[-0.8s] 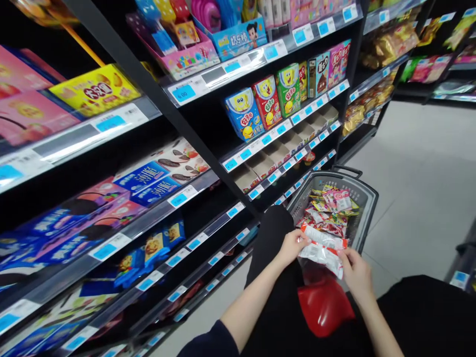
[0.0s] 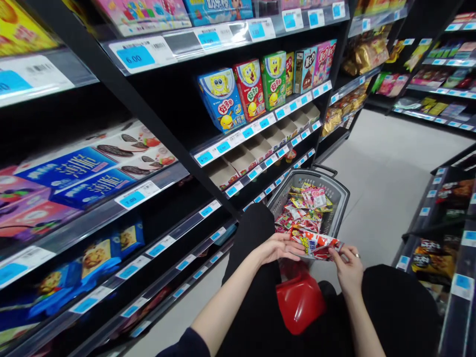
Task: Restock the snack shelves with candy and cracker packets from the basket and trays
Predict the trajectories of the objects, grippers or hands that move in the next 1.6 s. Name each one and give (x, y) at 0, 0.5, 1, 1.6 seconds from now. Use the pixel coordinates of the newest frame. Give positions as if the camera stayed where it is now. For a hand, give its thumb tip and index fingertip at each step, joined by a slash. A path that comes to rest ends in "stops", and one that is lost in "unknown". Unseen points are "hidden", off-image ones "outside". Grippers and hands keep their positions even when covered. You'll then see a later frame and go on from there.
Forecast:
left hand: (293, 249)/(298, 245) (298, 239)/(291, 250) (293, 233)/(297, 241) (294, 241)/(290, 241)
right hand: (331, 248)/(331, 252) (327, 246)/(326, 254) (342, 251)/(329, 256) (327, 255)/(325, 254)

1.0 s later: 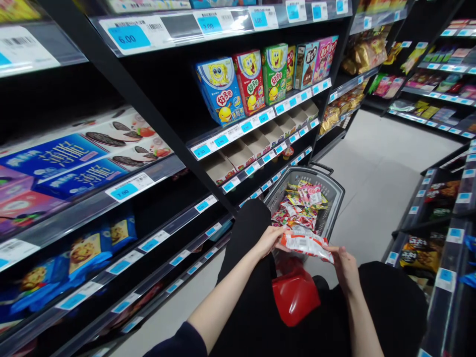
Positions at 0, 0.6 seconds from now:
right hand: (338, 246)/(324, 252) (323, 250)/(320, 250)

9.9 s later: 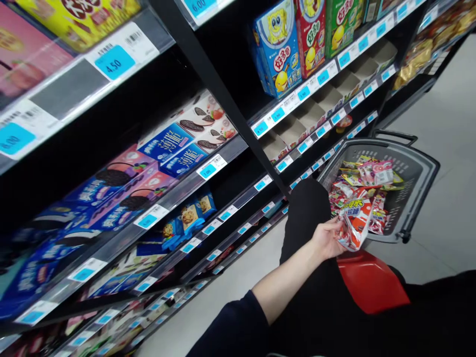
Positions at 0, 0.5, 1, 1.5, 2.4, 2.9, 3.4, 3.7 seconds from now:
red and white candy packet: (355, 222) (353, 224) (366, 224) (396, 231) (380, 221) (372, 224) (371, 219) (372, 220)
left hand: (343, 222)/(348, 217) (343, 222)/(347, 217) (359, 221)/(360, 214) (367, 223)/(384, 223) (374, 224)/(360, 215) (361, 223)/(355, 220) (364, 220)/(362, 222) (359, 216)/(345, 211)

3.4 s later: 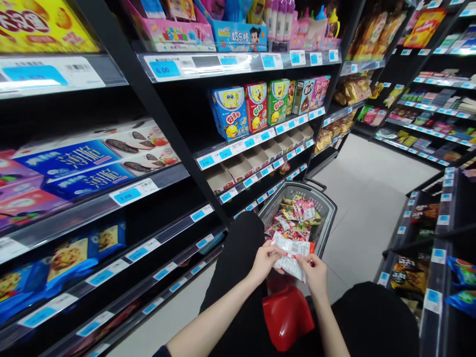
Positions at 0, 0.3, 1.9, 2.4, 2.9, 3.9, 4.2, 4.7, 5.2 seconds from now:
red and white candy packet: (291, 255) (292, 256) (300, 260) (303, 244) (298, 248) hidden hidden hidden hidden
red and white candy packet: hidden hidden hidden hidden hidden (300, 284) (293, 283) (282, 270) (282, 258)
left hand: (285, 256)/(284, 258) (282, 253)/(273, 248) unknown
right hand: (299, 256)/(303, 267) (302, 257)/(307, 260) (305, 259)/(302, 260) (309, 243)/(310, 245) (303, 243)/(302, 246) (312, 277)/(312, 283) (298, 282)/(297, 281) (291, 268)/(289, 272) (290, 261)/(297, 272)

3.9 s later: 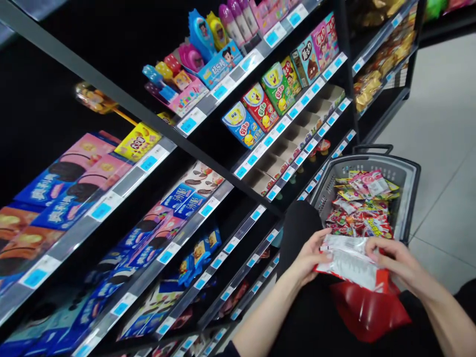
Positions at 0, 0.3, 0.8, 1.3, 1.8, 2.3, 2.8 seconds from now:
red and white candy packet: (353, 262) (347, 262) (338, 251) (338, 240) (332, 233) (337, 230) (322, 231)
left hand: (333, 259)/(332, 233) (334, 262)/(331, 246) (328, 254)/(325, 247) (320, 236)/(318, 237) (311, 232)/(311, 226) (327, 232)/(320, 242) (325, 228)/(322, 228)
right hand: (365, 253)/(370, 261) (352, 260)/(354, 259) (344, 247)/(343, 251) (341, 239)/(354, 250) (351, 227)/(349, 227) (367, 219)/(373, 228) (361, 215)/(367, 217)

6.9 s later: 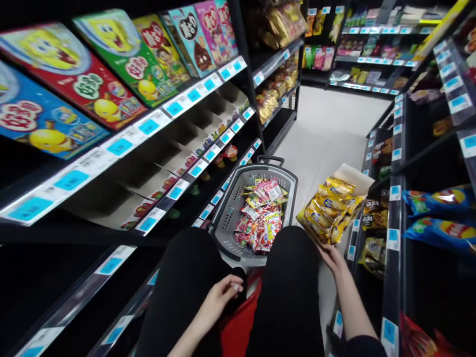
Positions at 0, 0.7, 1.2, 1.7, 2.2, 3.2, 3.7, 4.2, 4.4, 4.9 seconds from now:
cardboard tray of yellow snack packets: (334, 207) (316, 229) outside hidden hidden hidden hidden hidden hidden hidden
yellow snack packet: hidden hidden hidden hidden hidden hidden hidden hidden (250, 262) (239, 217)
left hand: (241, 284)/(242, 285) (181, 253)/(200, 243) (72, 334)/(144, 301) unknown
right hand: (326, 234)/(322, 231) (362, 287)/(356, 266) (290, 352)/(279, 331) outside/(281, 305) unknown

